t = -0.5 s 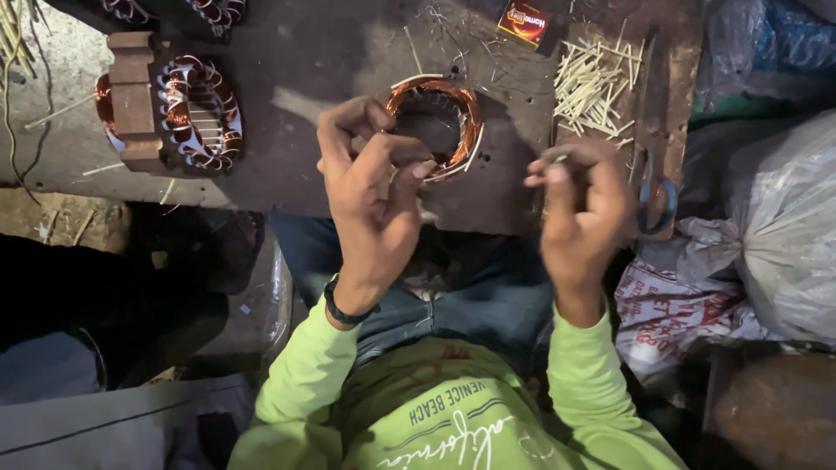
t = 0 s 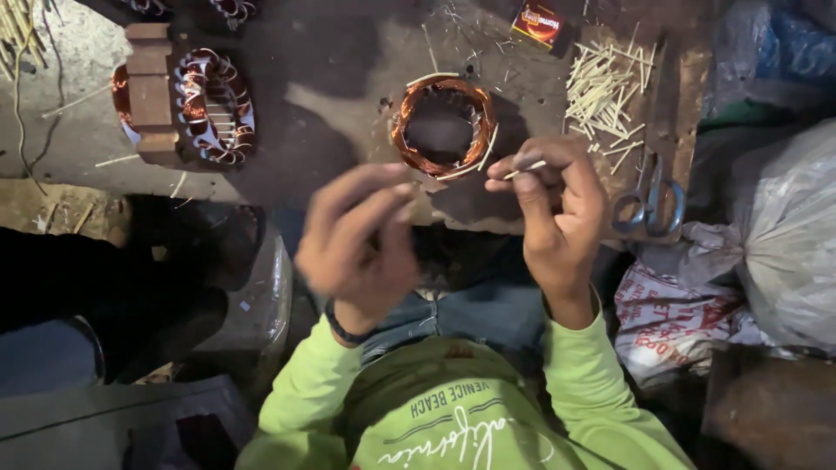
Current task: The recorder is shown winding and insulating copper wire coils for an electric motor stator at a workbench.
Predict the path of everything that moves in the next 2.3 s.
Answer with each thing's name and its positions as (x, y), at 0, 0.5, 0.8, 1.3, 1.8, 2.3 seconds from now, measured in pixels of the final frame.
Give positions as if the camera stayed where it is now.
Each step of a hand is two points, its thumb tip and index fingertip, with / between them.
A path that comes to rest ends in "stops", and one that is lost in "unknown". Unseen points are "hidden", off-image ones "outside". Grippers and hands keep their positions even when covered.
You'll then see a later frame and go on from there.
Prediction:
short cream insulation sleeve: (525, 170) (519, 158) (523, 162) (508, 170) (471, 161) (458, 168)
left hand: (395, 193)/(389, 188) (453, 167)/(464, 152) (463, 170)/(473, 155) (467, 175)/(477, 157) (408, 188)/(402, 168) (402, 200)/(397, 186)
right hand: (517, 171)/(521, 159) (516, 154)/(526, 152) (517, 156)/(531, 152) (504, 163)/(514, 157) (469, 159)/(477, 144) (491, 158)/(505, 145)

